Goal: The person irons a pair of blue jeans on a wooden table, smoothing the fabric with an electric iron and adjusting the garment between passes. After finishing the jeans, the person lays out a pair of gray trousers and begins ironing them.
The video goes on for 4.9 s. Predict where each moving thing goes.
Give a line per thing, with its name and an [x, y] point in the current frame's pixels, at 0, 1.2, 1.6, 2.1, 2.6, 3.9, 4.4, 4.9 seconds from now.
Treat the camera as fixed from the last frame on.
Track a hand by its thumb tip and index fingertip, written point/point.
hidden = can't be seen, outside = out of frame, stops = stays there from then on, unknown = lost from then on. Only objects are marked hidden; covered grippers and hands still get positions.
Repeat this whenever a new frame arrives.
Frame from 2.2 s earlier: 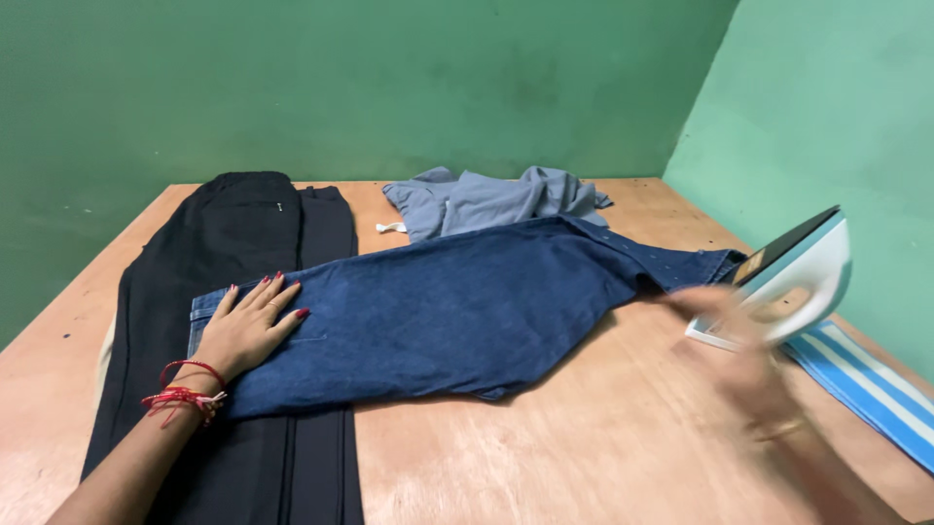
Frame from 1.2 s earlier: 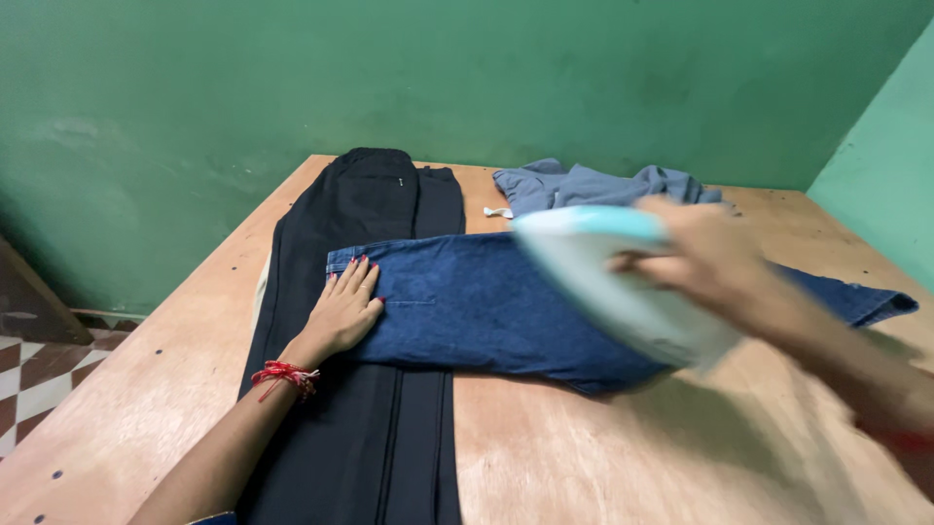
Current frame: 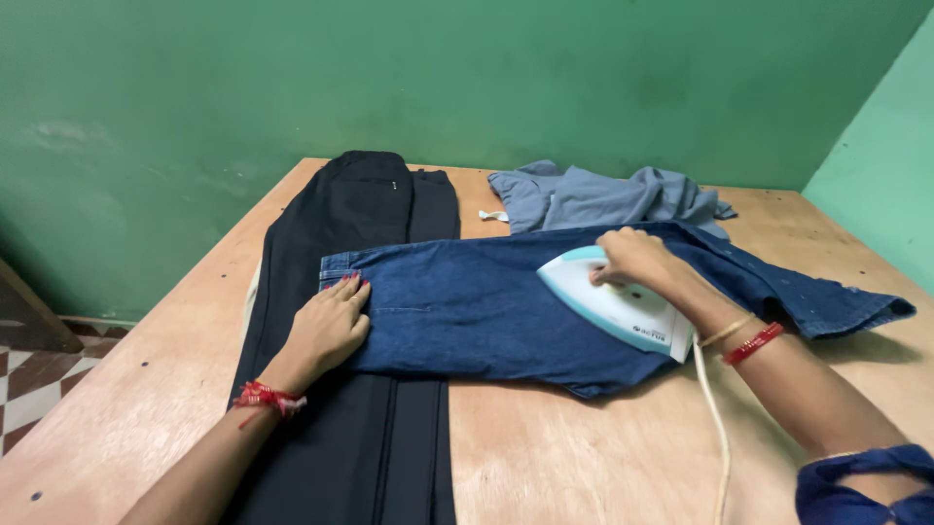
white and teal electric iron: [616, 305] [615, 279] [540, 314] [536, 324] [608, 349] [550, 280] [554, 278] [437, 274]
left hand: [364, 314]/[364, 283] [415, 352]/[394, 282] [414, 367]/[391, 280] [411, 366]/[384, 278] [407, 367]/[383, 283] [404, 366]/[379, 282] [385, 313]/[362, 269] [384, 313]/[335, 257]
right hand: [590, 284]/[600, 259] [595, 261]/[610, 239] [520, 309]/[520, 287] [510, 319]/[513, 293] [590, 348]/[578, 325] [528, 265]/[543, 249] [535, 266]/[542, 244] [417, 264]/[421, 239]

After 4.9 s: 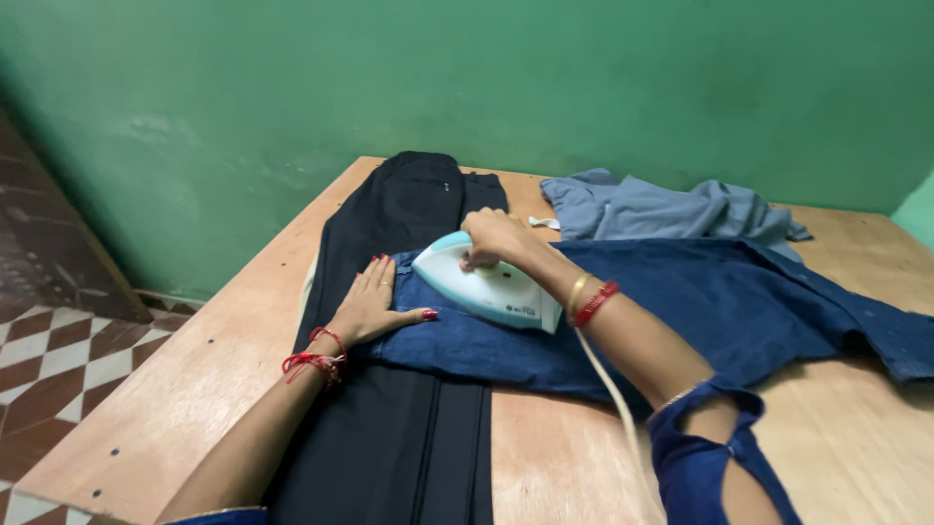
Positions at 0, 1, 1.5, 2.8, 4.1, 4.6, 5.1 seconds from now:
white and teal electric iron: [485, 281] [522, 279] [548, 299] [715, 391] outside outside outside
blue jeans: [628, 309] [628, 309] [628, 309] [628, 309] [628, 309] [657, 371] [584, 366]
left hand: [430, 317]/[387, 259] [416, 300]/[390, 263] [401, 293]/[388, 261] [401, 296]/[359, 280] [485, 274]/[490, 235] [807, 382]/[834, 372] [590, 236]/[586, 244]
right hand: [466, 270]/[471, 246] [503, 257]/[519, 237] [532, 293]/[528, 281] [689, 371]/[687, 343] outside outside outside

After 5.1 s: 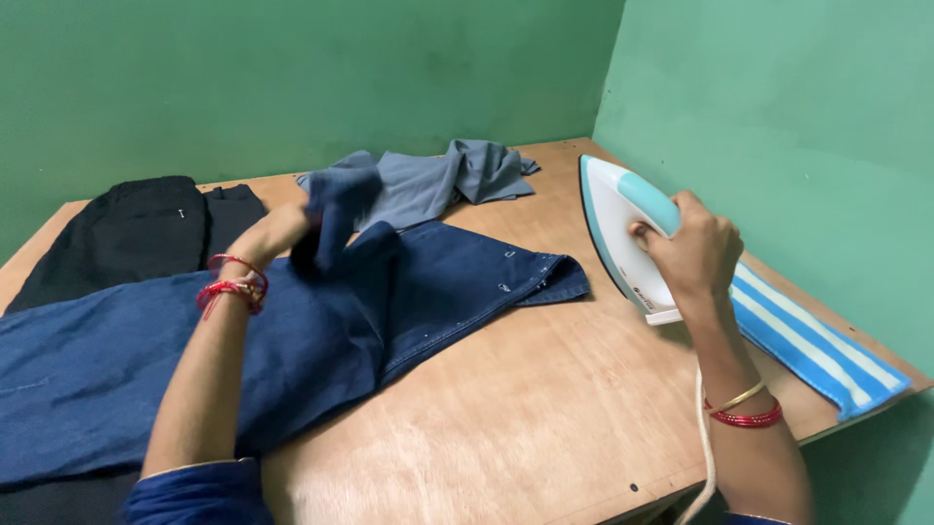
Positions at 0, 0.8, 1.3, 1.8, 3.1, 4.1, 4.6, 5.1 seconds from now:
white and teal electric iron: [633, 238] [648, 226] [656, 224] [666, 228] [646, 237] [640, 240] [415, 293] [450, 267]
blue jeans: [285, 347] [261, 343] [246, 341] [255, 357] [240, 350] [302, 337] stops
left hand: [322, 217]/[325, 225] [553, 248]/[558, 237] [330, 165]/[338, 155] [602, 252]/[598, 245] [235, 131]/[254, 121] [366, 294]/[355, 255] [248, 321]/[231, 292] [242, 323]/[228, 294]
right hand: [629, 224]/[668, 213] [647, 213]/[686, 206] [655, 207]/[697, 207] [664, 211]/[709, 204] [645, 220]/[681, 215] [635, 224]/[670, 214] [387, 273]/[403, 251] [430, 249]/[442, 229]

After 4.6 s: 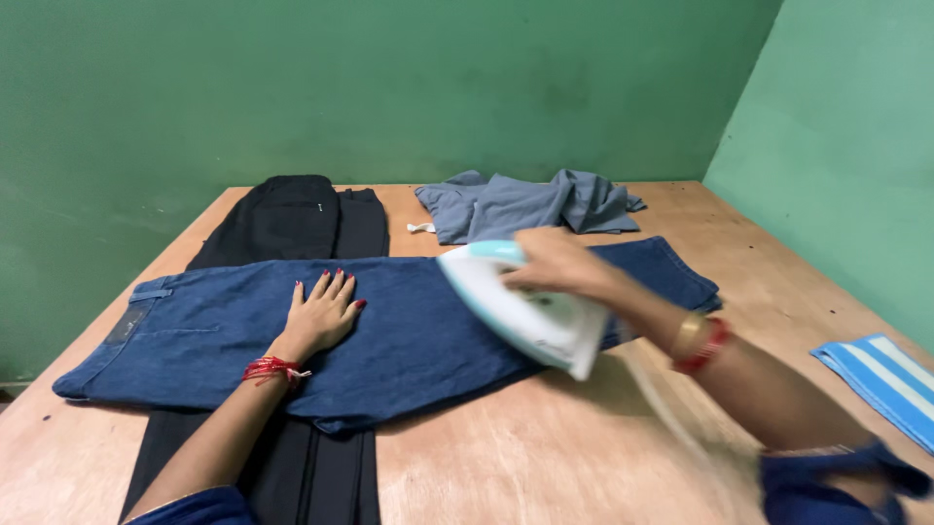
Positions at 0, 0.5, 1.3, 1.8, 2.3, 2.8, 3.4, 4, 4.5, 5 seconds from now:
white and teal electric iron: [528, 306] [549, 288] [494, 285] [452, 320] [487, 339] [602, 270] [515, 311] [658, 279] [592, 299] [672, 255]
left hand: [360, 306]/[349, 277] [356, 307]/[347, 278] [317, 293]/[323, 264] [305, 290]/[310, 261] [396, 284]/[389, 258] [401, 314]/[386, 278] [386, 309]/[385, 279] [380, 308]/[383, 278] [495, 296]/[489, 269] [511, 291]/[500, 258]
right hand: [506, 283]/[521, 265] [533, 267]/[547, 249] [471, 268]/[487, 253] [432, 321]/[431, 305] [464, 332]/[468, 301] [587, 252]/[604, 243] [499, 311]/[485, 297] [639, 262]/[655, 258] [579, 291]/[579, 266] [657, 233]/[665, 223]

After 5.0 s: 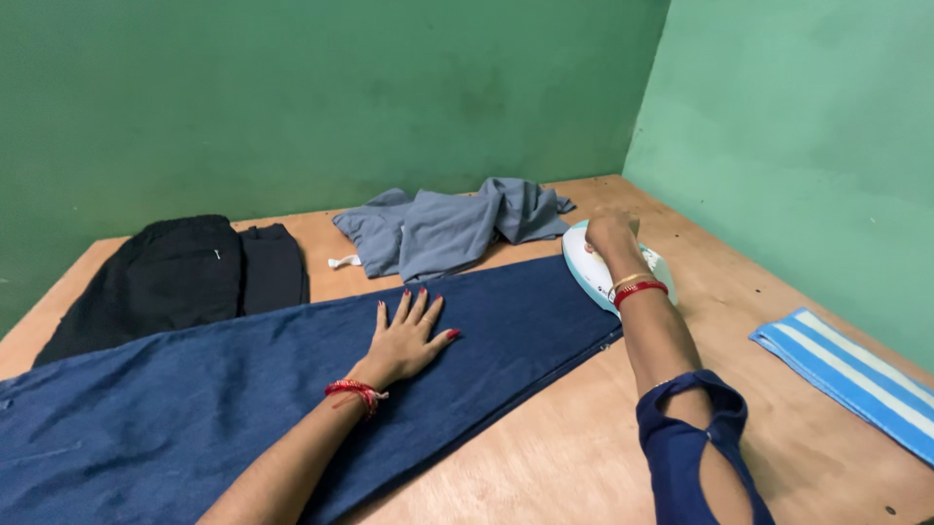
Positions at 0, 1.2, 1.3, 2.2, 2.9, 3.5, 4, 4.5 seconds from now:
white and teal electric iron: [610, 265] [621, 278] [637, 291] [466, 424] [543, 321] [393, 374] [534, 372] [535, 356]
left hand: [455, 335]/[438, 298] [434, 340]/[420, 302] [427, 347]/[414, 308] [358, 515]/[333, 408] [367, 488]/[329, 406] [233, 390]/[256, 382] [350, 494]/[335, 416] [364, 498]/[324, 409]
right hand: [593, 246]/[599, 235] [606, 261]/[619, 256] [618, 272]/[635, 269] [459, 428]/[440, 410] [528, 314]/[527, 296] [372, 380]/[362, 362] [525, 375]/[504, 355] [524, 357]/[511, 341]

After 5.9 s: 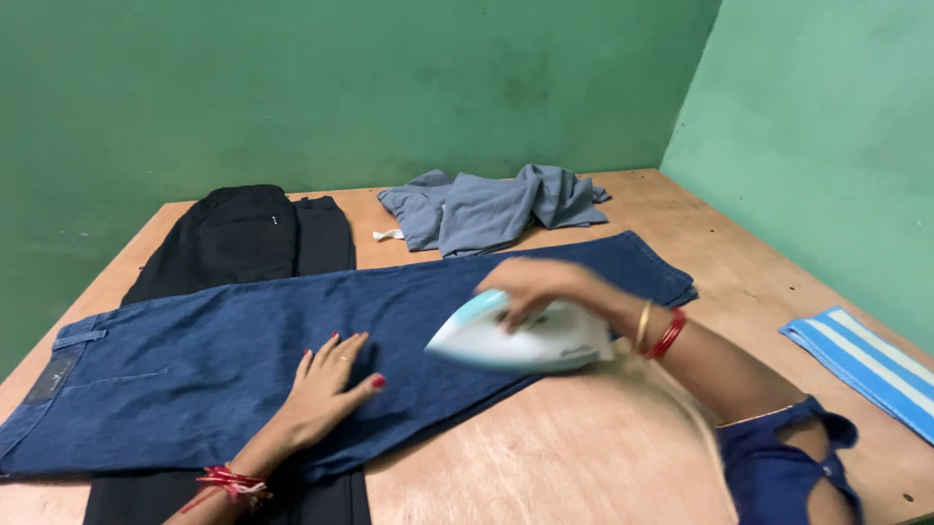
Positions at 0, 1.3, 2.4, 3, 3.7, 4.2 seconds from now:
white and teal electric iron: [520, 335] [679, 303] [756, 236] [760, 248] [709, 264] [709, 264]
blue jeans: [368, 347] [368, 347] [368, 347] [368, 347] [384, 347] [388, 339]
left hand: [381, 383]/[360, 333] [389, 422]/[373, 353] [391, 421]/[377, 351] [400, 420]/[379, 351] [230, 305]/[233, 278] [180, 318]/[200, 288]
right hand: [507, 337]/[487, 314] [665, 284]/[681, 277] [761, 226]/[796, 239] [757, 247]/[824, 231] [537, 256]/[531, 238] [561, 260]/[555, 241]

